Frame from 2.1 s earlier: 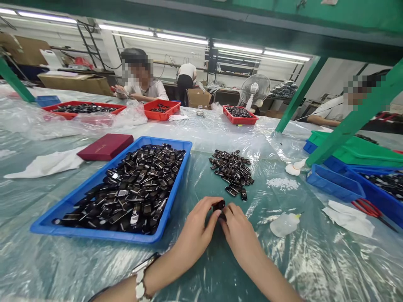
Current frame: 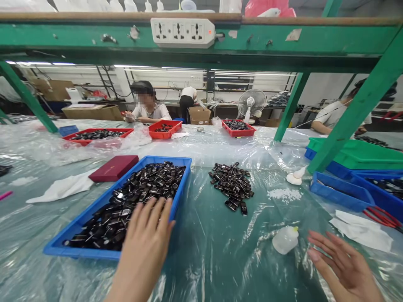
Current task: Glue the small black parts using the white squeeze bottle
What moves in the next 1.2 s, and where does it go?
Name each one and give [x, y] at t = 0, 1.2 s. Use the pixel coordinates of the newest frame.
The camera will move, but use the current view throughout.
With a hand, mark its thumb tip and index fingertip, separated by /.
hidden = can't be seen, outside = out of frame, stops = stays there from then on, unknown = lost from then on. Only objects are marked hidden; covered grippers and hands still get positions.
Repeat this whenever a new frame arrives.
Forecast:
left hand: [178, 224]/[178, 204] [234, 225]/[239, 211]
right hand: [303, 243]/[316, 227] [284, 243]/[283, 235]

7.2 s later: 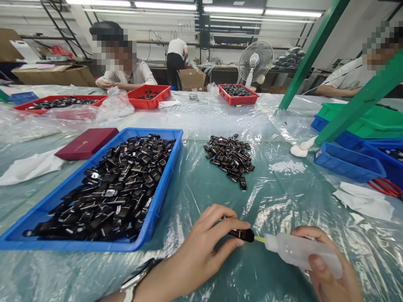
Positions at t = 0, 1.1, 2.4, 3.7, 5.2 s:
white squeeze bottle: [302, 253] [300, 223] [300, 223] [291, 217] hidden
small black part: [242, 234] [217, 202] [246, 249] [220, 174] [220, 174]
small black part: hidden hidden hidden [218, 206] [224, 222]
left hand: [241, 240]/[252, 230] [218, 206]/[223, 195] [243, 254]/[257, 246] [223, 206]/[224, 202] [223, 224]/[228, 220]
right hand: [306, 241]/[296, 238] [222, 223]/[212, 222] [251, 244]/[252, 243] [287, 223]/[284, 211] unknown

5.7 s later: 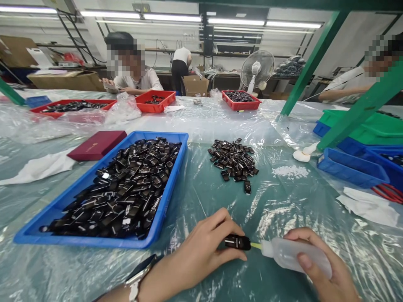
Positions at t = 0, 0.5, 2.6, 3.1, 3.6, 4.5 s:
white squeeze bottle: hidden hidden hidden hidden [311, 257] [297, 223]
small black part: [238, 242] [239, 245] [244, 236] [245, 237] [235, 223] [226, 210]
left hand: [248, 258]/[244, 240] [248, 258]/[245, 243] [239, 238]/[252, 232] [243, 243]/[253, 234] [231, 226]/[242, 218] [225, 214]/[234, 209]

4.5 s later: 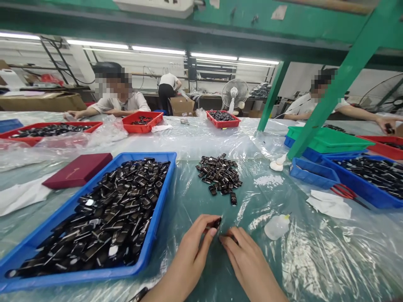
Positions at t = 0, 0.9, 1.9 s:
small black part: [215, 223] [232, 244] hidden
left hand: [215, 227]/[222, 222] [222, 245]/[234, 236] [168, 207]/[169, 192]
right hand: [230, 242]/[216, 245] [239, 243]/[237, 250] [280, 229]/[290, 211]

